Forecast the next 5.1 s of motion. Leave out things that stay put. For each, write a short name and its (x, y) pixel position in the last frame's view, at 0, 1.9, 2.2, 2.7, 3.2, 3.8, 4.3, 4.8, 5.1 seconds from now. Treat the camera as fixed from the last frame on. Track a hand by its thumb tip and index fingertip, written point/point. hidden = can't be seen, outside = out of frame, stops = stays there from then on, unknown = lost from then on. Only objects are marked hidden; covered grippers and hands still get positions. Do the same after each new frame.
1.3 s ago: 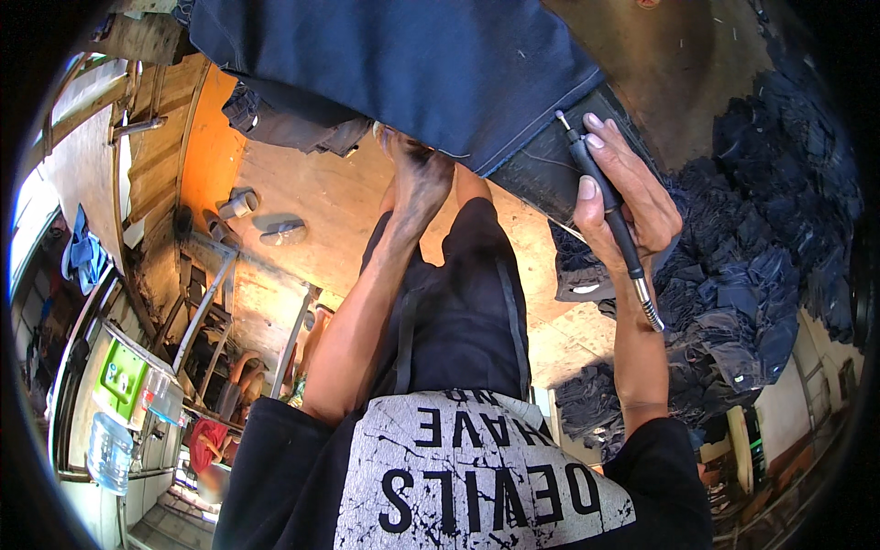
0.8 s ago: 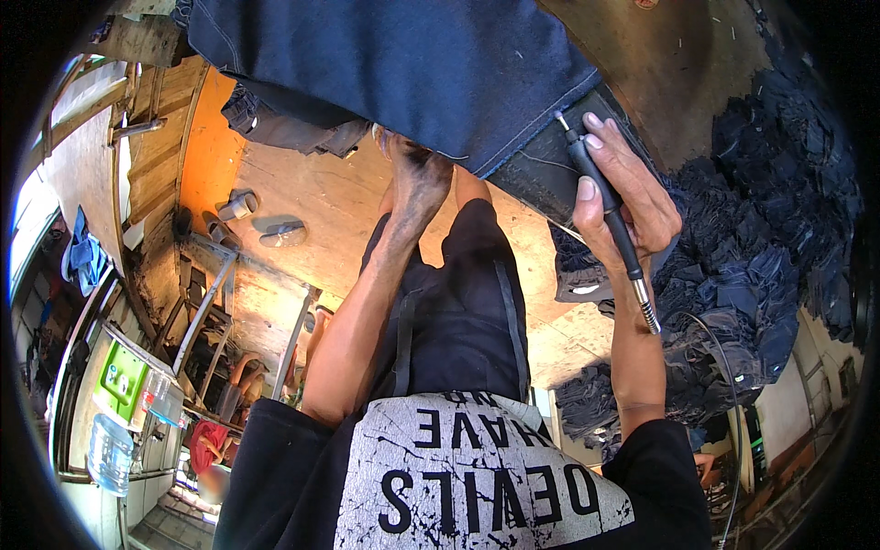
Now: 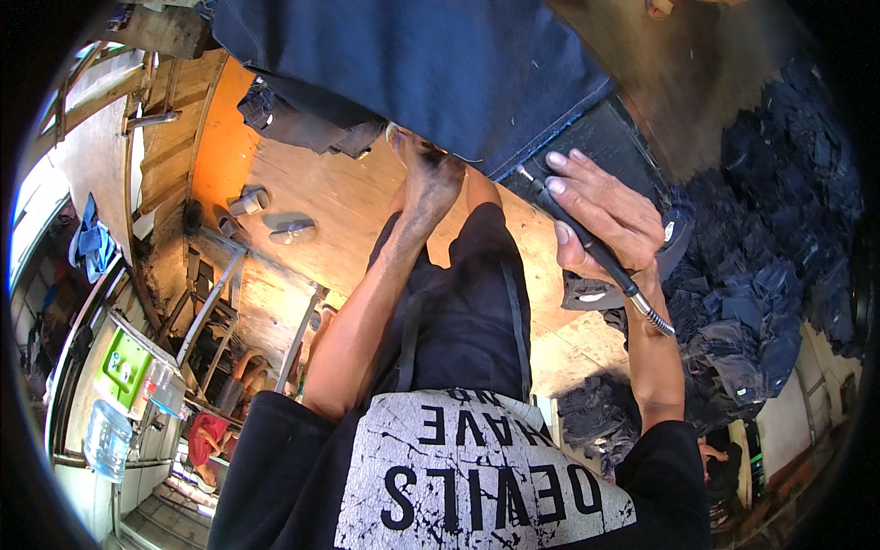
black corded rotary grinder pen: (583, 234) (543, 180) (582, 160) (504, 78) (424, 118) (421, 132) (422, 128) (420, 129) (427, 118)
dark blue denim shorts: (419, 66) (442, 65) (415, 27) (396, 37) (391, 17) (391, 32) (388, 30) (395, 31) (391, 25)
left hand: (480, 140)/(444, 110) outside (390, 82)/(328, 34) (383, 82)/(337, 30) (367, 88)/(289, 8) (347, 81)/(292, 23) (350, 81)/(296, 23) (362, 80)/(299, 26) (364, 84)/(300, 27)
right hand: (571, 211)/(561, 183) (502, 144)/(525, 106) (554, 118)/(551, 88) (458, 35)/(468, 6) (387, 91)/(384, 56) (387, 109)/(370, 77) (384, 107)/(380, 75) (387, 109)/(379, 77) (392, 100)/(387, 66)

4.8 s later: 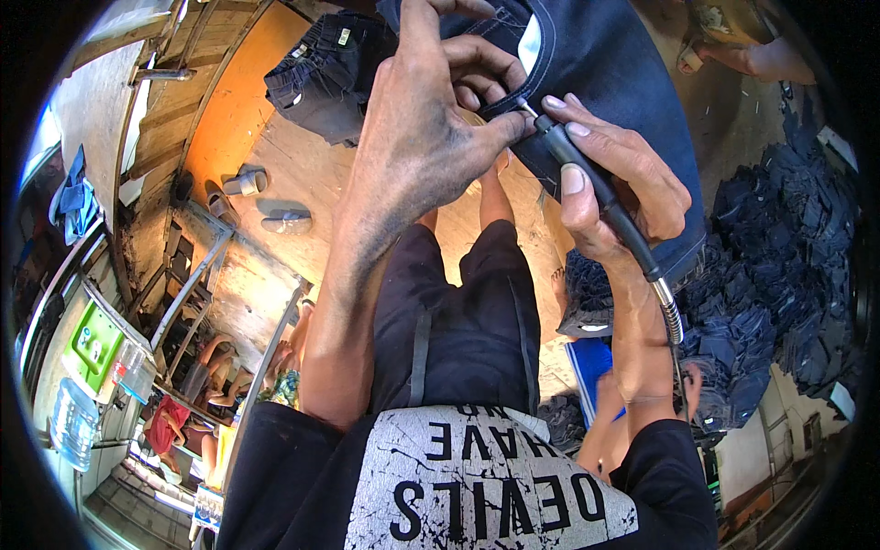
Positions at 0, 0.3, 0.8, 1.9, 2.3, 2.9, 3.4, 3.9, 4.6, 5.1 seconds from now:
black corded rotary grinder pen: (601, 194) (609, 186) (611, 178) (618, 160) (616, 156) (667, 151) (686, 167) (636, 145) (634, 136) (638, 127)
dark blue denim shorts: (591, 85) (591, 78) (594, 81) (582, 51) (571, 49) (598, 50) (585, 86) (574, 47) (575, 48) (571, 40)
left hand: (533, 112)/(480, 19) (537, 118)/(480, 20) (535, 117)/(472, 22) (529, 127)/(462, 26) (531, 130)/(465, 31) (528, 118)/(473, 24) (509, 48)/outside (547, 103)/outside (545, 99)/outside (547, 106)/outside
right hand: (568, 159)/(571, 126) (574, 153)/(582, 118) (582, 148)/(591, 112) (591, 132)/(605, 100) (587, 135)/(603, 103) (658, 132)/(666, 88) (689, 118)/(689, 91) (610, 109)/(613, 81) (613, 103)/(611, 74) (614, 97)/(612, 66)

